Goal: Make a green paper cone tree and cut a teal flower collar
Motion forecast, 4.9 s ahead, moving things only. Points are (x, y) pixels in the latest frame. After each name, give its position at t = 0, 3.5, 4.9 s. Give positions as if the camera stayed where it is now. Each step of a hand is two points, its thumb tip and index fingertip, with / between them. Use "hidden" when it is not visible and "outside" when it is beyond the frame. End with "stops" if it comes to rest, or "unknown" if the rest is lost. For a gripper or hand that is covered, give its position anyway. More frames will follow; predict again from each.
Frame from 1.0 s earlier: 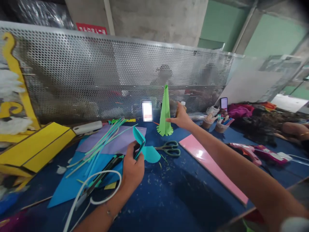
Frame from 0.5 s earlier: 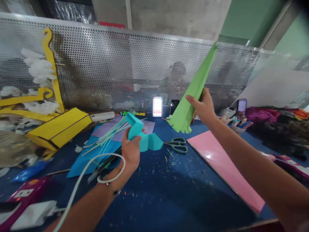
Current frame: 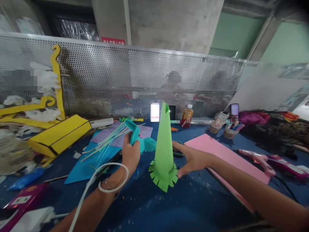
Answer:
tan cup of craft sticks: (216, 126) (216, 125) (190, 126)
right hand: (176, 174)/(163, 142) (217, 118)/(218, 118) (185, 126)/(182, 122)

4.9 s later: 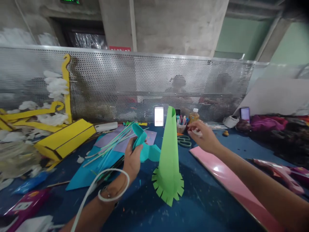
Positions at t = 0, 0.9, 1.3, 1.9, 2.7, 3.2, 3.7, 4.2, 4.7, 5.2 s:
green paper cone: (169, 160) (170, 141) (174, 136) (174, 136) (174, 136) (174, 136) (174, 136) (169, 136) (152, 123) (153, 122)
teal paper flower collar: (145, 146) (142, 146) (141, 146) (151, 178) (174, 163) (173, 168) (172, 180) (167, 180) (167, 173) (163, 167)
right hand: (190, 132)/(187, 127) (170, 164)/(169, 141) (186, 144)/(186, 143) (174, 202)/(170, 202) (179, 163)/(179, 160) (183, 166)/(178, 168) (173, 174)/(172, 174) (166, 150)/(167, 133) (149, 132)/(152, 123) (183, 141)/(179, 139)

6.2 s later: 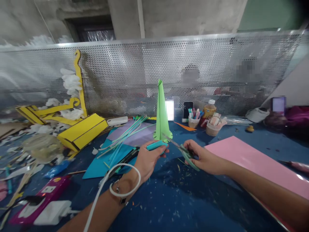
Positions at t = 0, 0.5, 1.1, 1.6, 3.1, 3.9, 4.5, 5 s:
teal paper flower collar: (157, 146) (158, 148) (159, 151) (160, 151) (167, 155) (168, 154) (165, 154) (165, 153)
green-handled scissors: (185, 153) (184, 158) (186, 160) (190, 161) (191, 162) (195, 155) (190, 161) (192, 153)
left hand: (168, 146)/(165, 145) (172, 149)/(167, 149) (174, 151)/(168, 152) (172, 151)/(162, 150) (175, 154)/(168, 153) (175, 150)/(167, 150) (172, 151)/(167, 153) (172, 148)/(166, 148)
right hand: (183, 163)/(185, 152) (183, 175)/(183, 152) (183, 171)/(186, 159) (186, 171)/(194, 162) (184, 180)/(189, 160) (183, 163)/(193, 157) (182, 173)/(189, 162) (185, 157)/(194, 154)

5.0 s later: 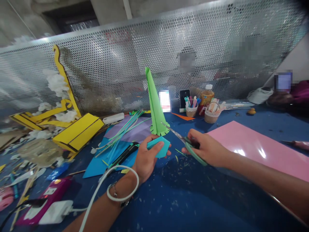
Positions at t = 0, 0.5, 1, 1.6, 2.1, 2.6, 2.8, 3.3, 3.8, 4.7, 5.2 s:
teal paper flower collar: (160, 146) (163, 149) (173, 158) (172, 163) (172, 157) (169, 138) (169, 137) (171, 137) (178, 139) (149, 74) (156, 114)
left hand: (166, 141)/(161, 141) (162, 139)/(166, 138) (171, 152)/(173, 143) (161, 142)/(176, 154) (171, 146)/(175, 147) (175, 152)/(172, 145) (171, 148)/(171, 145) (170, 148)/(169, 143) (178, 159)/(176, 141) (125, 78)/(127, 82) unknown
right hand: (182, 148)/(191, 144) (187, 145)/(183, 141) (186, 165)/(173, 159) (189, 148)/(192, 149) (183, 159)/(181, 156) (180, 157)/(180, 158) (182, 153)/(181, 154) (180, 157)/(181, 158) (178, 162)/(178, 153) (180, 77)/(185, 83) (171, 106)/(171, 104)

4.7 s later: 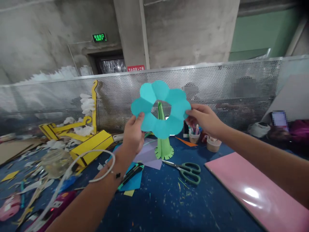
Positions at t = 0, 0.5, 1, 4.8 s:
teal paper flower collar: (161, 110) (162, 138) (165, 151) (192, 145)
right hand: (184, 113)/(187, 118) (176, 132)/(176, 130) (176, 147)/(174, 146) (193, 134)/(189, 136)

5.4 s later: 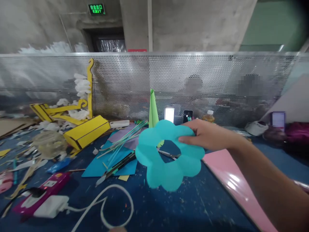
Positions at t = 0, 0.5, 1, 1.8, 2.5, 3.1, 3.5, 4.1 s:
teal paper flower collar: (169, 155) (163, 150) (163, 155) (168, 165) (175, 163) (180, 162) (175, 171) (162, 158)
green-handled scissors: (170, 156) (170, 156) (170, 156) (170, 156) (170, 156) (170, 156) (170, 156) (178, 159)
right hand: (178, 139)/(183, 144) (181, 150)/(173, 143) (180, 171)/(169, 164) (188, 171)/(175, 167) (183, 168)/(178, 150) (182, 156)/(179, 156) (175, 170)/(170, 161) (185, 166)/(178, 158)

